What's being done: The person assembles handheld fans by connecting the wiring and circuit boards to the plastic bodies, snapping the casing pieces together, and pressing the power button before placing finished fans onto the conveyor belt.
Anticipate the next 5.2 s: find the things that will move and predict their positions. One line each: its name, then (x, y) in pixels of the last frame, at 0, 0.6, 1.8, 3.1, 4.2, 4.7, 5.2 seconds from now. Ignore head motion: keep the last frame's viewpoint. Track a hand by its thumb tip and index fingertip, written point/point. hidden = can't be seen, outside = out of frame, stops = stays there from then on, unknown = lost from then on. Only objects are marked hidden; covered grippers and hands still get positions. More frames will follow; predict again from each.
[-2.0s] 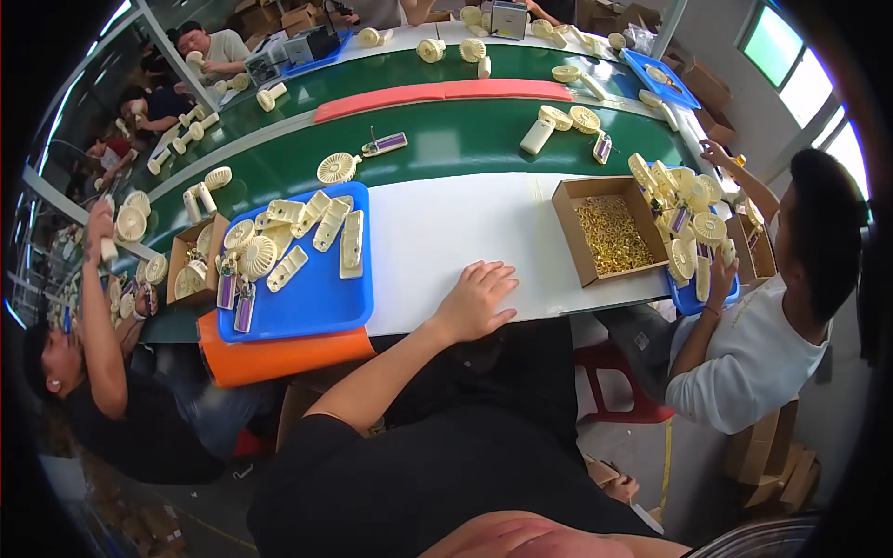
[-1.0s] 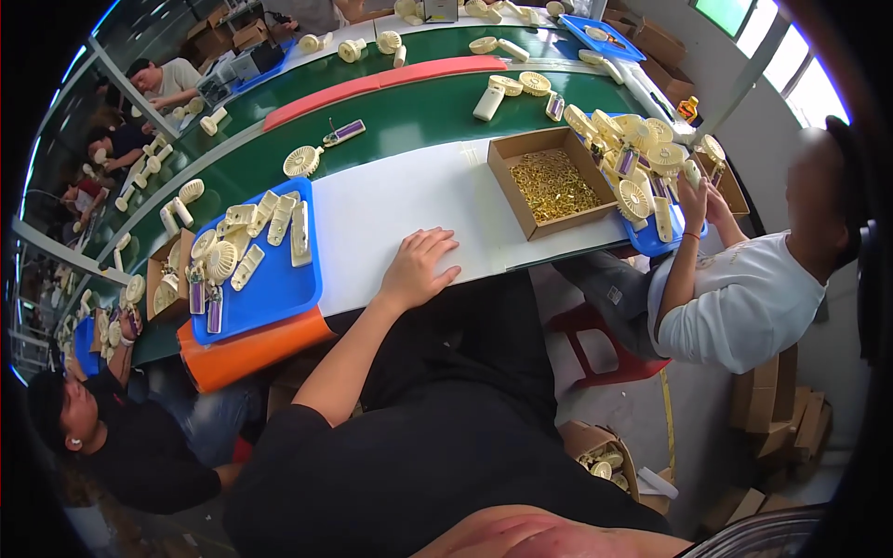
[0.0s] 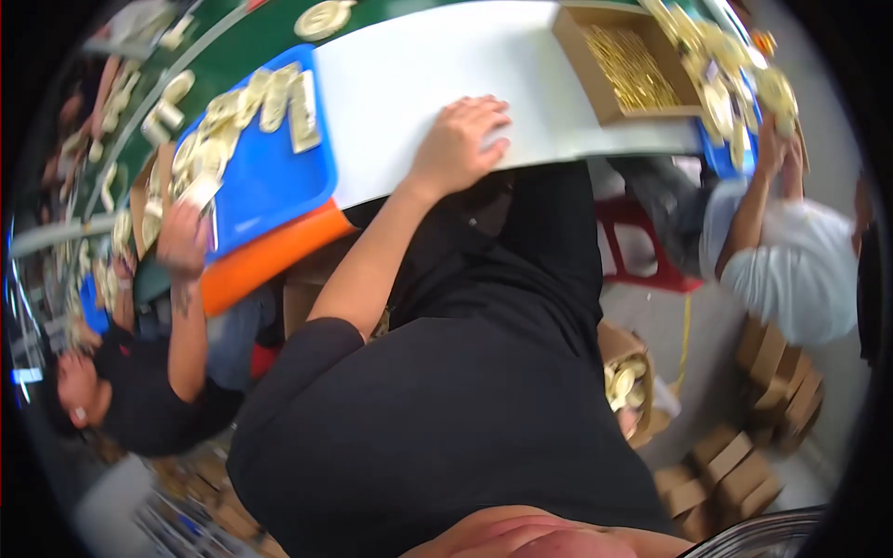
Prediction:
cream handheld fan with exposed purple battery: hidden (616, 445) (518, 85) (456, 85) (444, 71) (447, 77) (449, 79)
left hand: (504, 143)/(504, 123) (496, 117)/(500, 102) (482, 138)/(521, 79) (455, 88)/(472, 87) (435, 40)/(468, 53) (437, 38)/(476, 55) (434, 39)/(464, 51)
right hand: (622, 406)/(623, 408) (639, 440)/(630, 444) outside (475, 21)/(467, 43) (491, 57)/(486, 57) (475, 57)/(470, 55) (493, 71)/(477, 69)

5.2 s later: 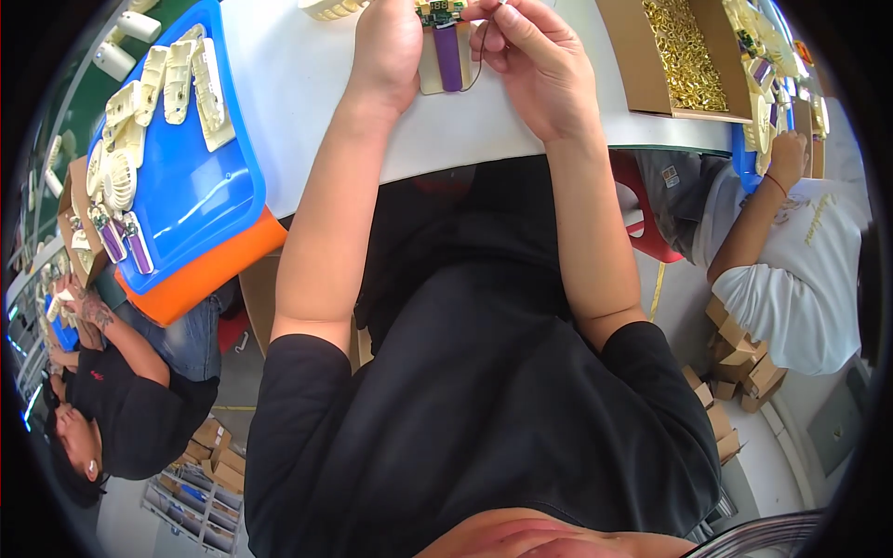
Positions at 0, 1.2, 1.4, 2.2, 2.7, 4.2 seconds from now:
cream handheld fan with exposed purple battery: (430, 17) (360, 16) (368, 10) (378, 11) (372, 25) (374, 22)
right hand: (500, 9)/(475, 4) (481, 15)/(464, 19) (471, 17)/(459, 28) (478, 23)/(470, 35) (476, 15)/(468, 38) (471, 31)/(462, 45)

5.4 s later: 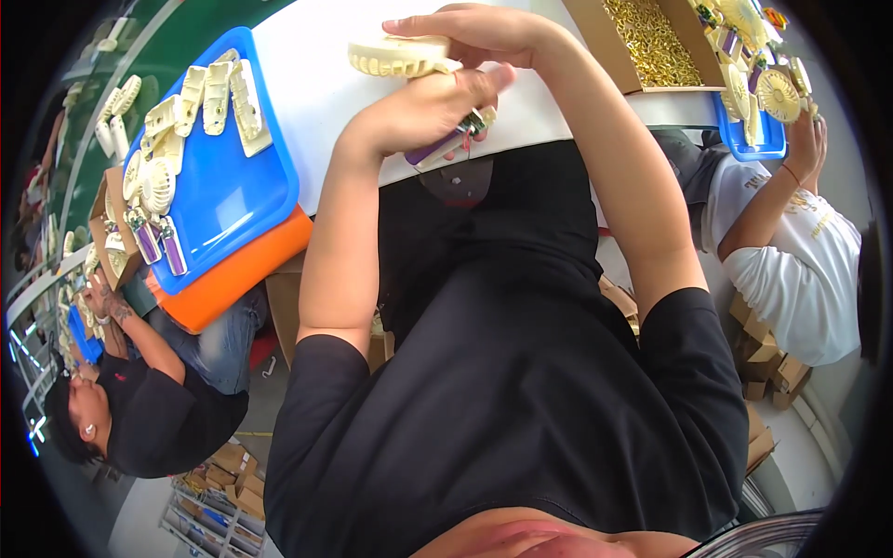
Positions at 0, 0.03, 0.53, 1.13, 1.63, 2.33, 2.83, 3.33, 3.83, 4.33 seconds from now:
cream handheld fan with exposed purple battery: (435, 67) (440, 68) (428, 48) (460, 76) (475, 72) (465, 65) (439, 64) (444, 65) (457, 68) (458, 75)
left hand: (512, 68)/(496, 103) (513, 76)/(492, 107) (403, 73)/(446, 75) (433, 76)/(476, 91) (452, 84)/(490, 97) (442, 82)/(474, 85) (422, 78)/(462, 84) (425, 82)/(457, 93) (444, 91)/(462, 94) (445, 98)/(467, 99)
right hand: (401, 22)/(412, 55) (388, 26)/(394, 57) outside outside outside outside outside outside outside outside

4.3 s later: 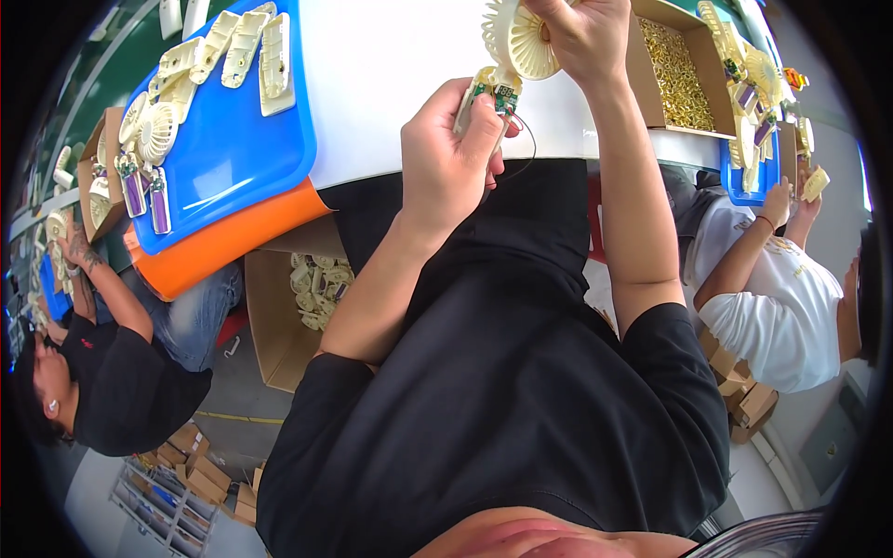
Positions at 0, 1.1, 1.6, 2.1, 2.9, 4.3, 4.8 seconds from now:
cream handheld fan with exposed purple battery: (505, 75) (505, 87) (503, 96) (500, 95) (494, 82) (487, 78) (465, 48)
left hand: (491, 94)/(505, 101) (495, 115)/(490, 97) (495, 122)/(493, 104) (490, 113)/(498, 109) unknown
right hand: outside outside outside outside/(499, 7) outside/(477, 11) outside (548, 69)/(530, 59)

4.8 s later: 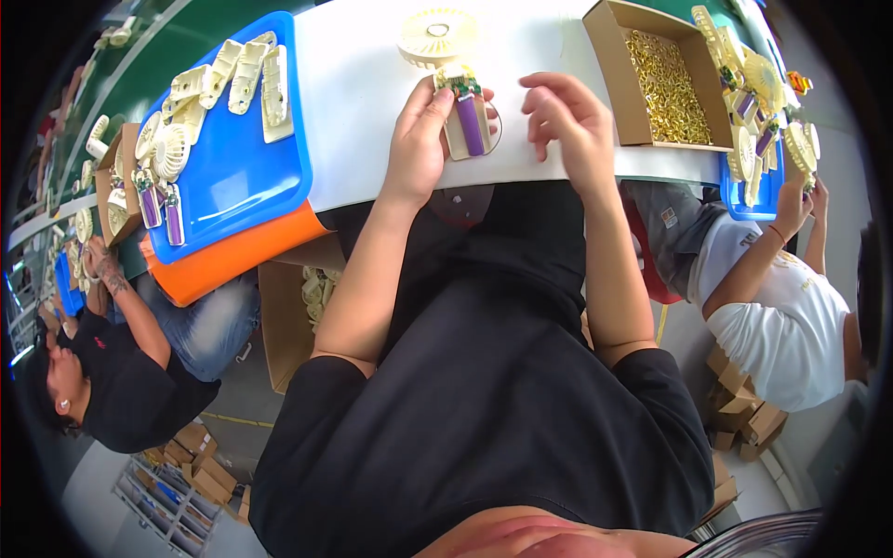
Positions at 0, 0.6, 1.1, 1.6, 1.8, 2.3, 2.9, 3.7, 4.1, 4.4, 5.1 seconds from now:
left hand: (441, 87)/(476, 80) (465, 96)/(464, 85) (456, 103)/(449, 87) (495, 129)/(464, 97) (510, 143)/(484, 109) (489, 118)/(459, 96) (477, 105)/(461, 95) (475, 101)/(456, 96) (469, 106)/(457, 97) (473, 107)/(461, 94) (482, 117)/(473, 104)
right hand: (532, 92)/(516, 82) (497, 101)/(497, 101) (490, 105)/(484, 101) (489, 101)/(488, 99) (494, 97)/(490, 97) (495, 102)/(492, 103) (483, 118)/(481, 113) (492, 129)/(485, 109) (504, 140)/(497, 118) (671, 73)/(670, 66) (668, 86)/(671, 81)

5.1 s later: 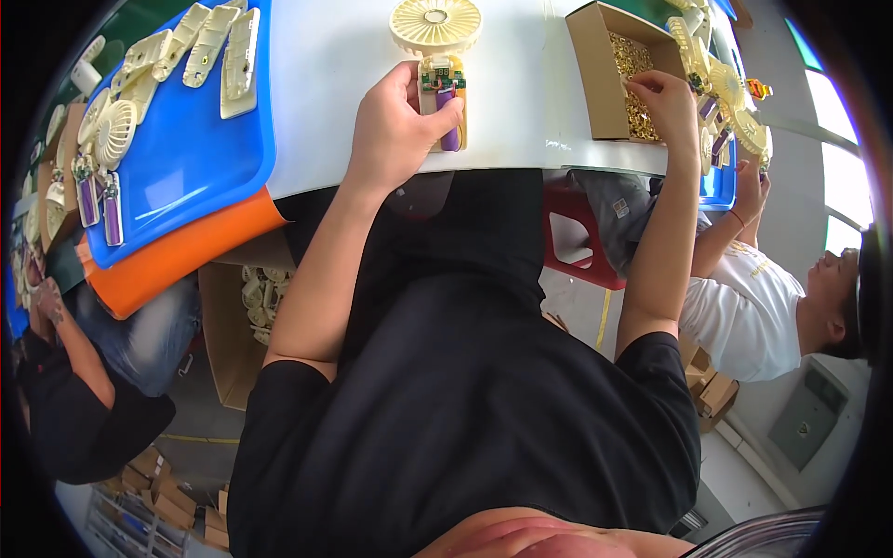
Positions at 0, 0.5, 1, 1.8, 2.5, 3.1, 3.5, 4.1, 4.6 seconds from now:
cream handheld fan with exposed purple battery: (440, 66) (437, 72) (445, 81) (452, 83) (441, 82) (439, 73) (473, 61) (473, 61) (457, 69)
small gold button: (627, 84) (503, 82) (471, 82) (472, 82) hidden hidden hidden hidden hidden
small gold button: hidden hidden hidden hidden hidden (609, 72) (584, 72) (420, 66) (414, 72)
left hand: (461, 101)/(449, 87) (458, 102)/(438, 89) (462, 111)/(448, 92) (465, 115)/(452, 98) (455, 113)/(442, 93) (443, 106)/(413, 87) (495, 90)/(488, 78) (414, 64)/(414, 59) (413, 69)/(407, 67)
right hand: (633, 84)/(635, 81) (516, 75)/(509, 70) (479, 81)/(475, 85) (480, 84)/(476, 83) (546, 88)/(541, 74) (617, 72)/(618, 66) (593, 73)/(577, 71) (499, 63)/(484, 59) (462, 75)/(440, 76)

